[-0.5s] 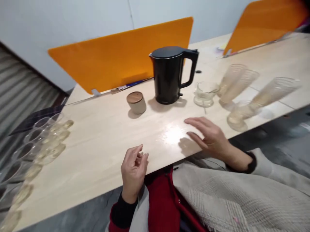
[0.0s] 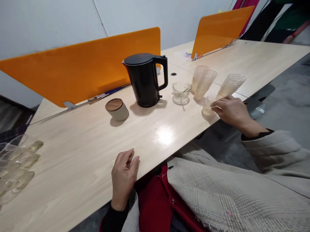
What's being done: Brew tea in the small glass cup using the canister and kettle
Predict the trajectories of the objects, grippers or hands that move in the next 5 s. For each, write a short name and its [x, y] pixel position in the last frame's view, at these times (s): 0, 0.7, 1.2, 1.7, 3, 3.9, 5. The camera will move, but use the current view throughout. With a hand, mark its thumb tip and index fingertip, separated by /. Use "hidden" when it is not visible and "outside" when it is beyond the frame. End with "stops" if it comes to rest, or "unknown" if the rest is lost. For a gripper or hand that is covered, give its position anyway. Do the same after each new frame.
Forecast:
small clear cup: [209, 106] [198, 104] [198, 105] [171, 108] [127, 133] [125, 131] [125, 131]
beige tea canister: [118, 112] [118, 112] [118, 112] [118, 112] [118, 112] [116, 110] [134, 154]
round wooden lid: [114, 104] [114, 104] [114, 104] [114, 104] [114, 104] [112, 101] [128, 152]
left hand: [137, 156]/[135, 151] [137, 156]/[135, 152] [137, 157]/[136, 152] [137, 157]/[137, 152] [136, 157]/[137, 153] [136, 157]/[137, 154] [148, 157]/[126, 143]
right hand: [213, 107]/[212, 106] [200, 102]/[200, 103] [202, 98]/[201, 99] [178, 112]/[176, 114] [128, 136]/[130, 136] [110, 109]/[109, 97] [126, 169]/[120, 142]

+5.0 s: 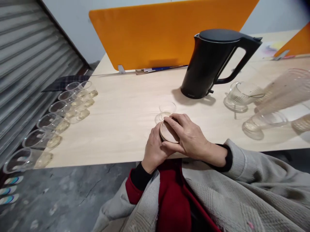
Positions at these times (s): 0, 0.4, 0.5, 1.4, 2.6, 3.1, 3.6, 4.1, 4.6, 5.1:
beige tea canister: [169, 135] [170, 135] [173, 134] [173, 134] [176, 134] stops
round wooden lid: [170, 131] [180, 122] [197, 112] [211, 120] stops
long golden spoon: [252, 97] [252, 97] [252, 97] [255, 96] hidden [184, 128] [185, 129] [186, 132] [190, 112] [191, 112]
left hand: [179, 145]/[164, 121] [180, 145]/[165, 123] [181, 146]/[165, 123] [179, 149]/[160, 120] [162, 141]/[157, 127] [162, 141]/[159, 128] [163, 141]/[160, 129] stops
right hand: [161, 145]/[162, 118] [176, 129]/[172, 108] [191, 120]/[189, 100] [245, 97]/[271, 88] unknown

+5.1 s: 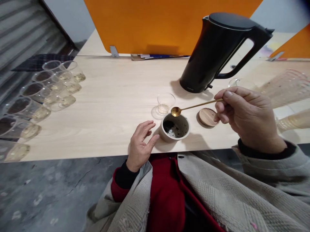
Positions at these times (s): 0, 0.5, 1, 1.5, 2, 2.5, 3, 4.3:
beige tea canister: [174, 128] [174, 128] [174, 128] [174, 128] [174, 129] [174, 129] [168, 134] [159, 80]
round wooden lid: [208, 117] [208, 117] [208, 117] [208, 117] [208, 117] [202, 119] [171, 129] [161, 69]
long golden spoon: [196, 106] [179, 98] [240, 80] [241, 92] [246, 92] stops
left hand: [158, 135]/[157, 125] [158, 135]/[157, 125] [157, 135]/[157, 125] [158, 134]/[158, 125] [171, 145]/[157, 116] [179, 143]/[166, 116] [179, 142]/[165, 117] [162, 85]/[155, 69]
right hand: [220, 92]/[217, 98] [196, 100]/[189, 101] [272, 90]/[262, 86] [251, 92]/[243, 88] [211, 114]/[218, 100] [191, 133]/[191, 103] [163, 150]/[159, 117] [190, 122]/[185, 117]

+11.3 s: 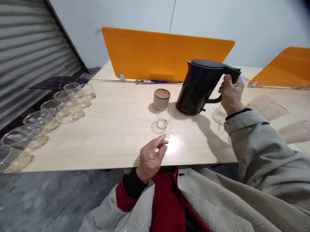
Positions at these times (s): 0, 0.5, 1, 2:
left hand: [165, 146]/[166, 135] [154, 138]/[154, 131] [152, 138]/[150, 130] [166, 140]/[158, 117]
right hand: [224, 74]/[227, 76] [223, 77]/[226, 77] [214, 79]/[231, 73] [168, 134]/[165, 123]

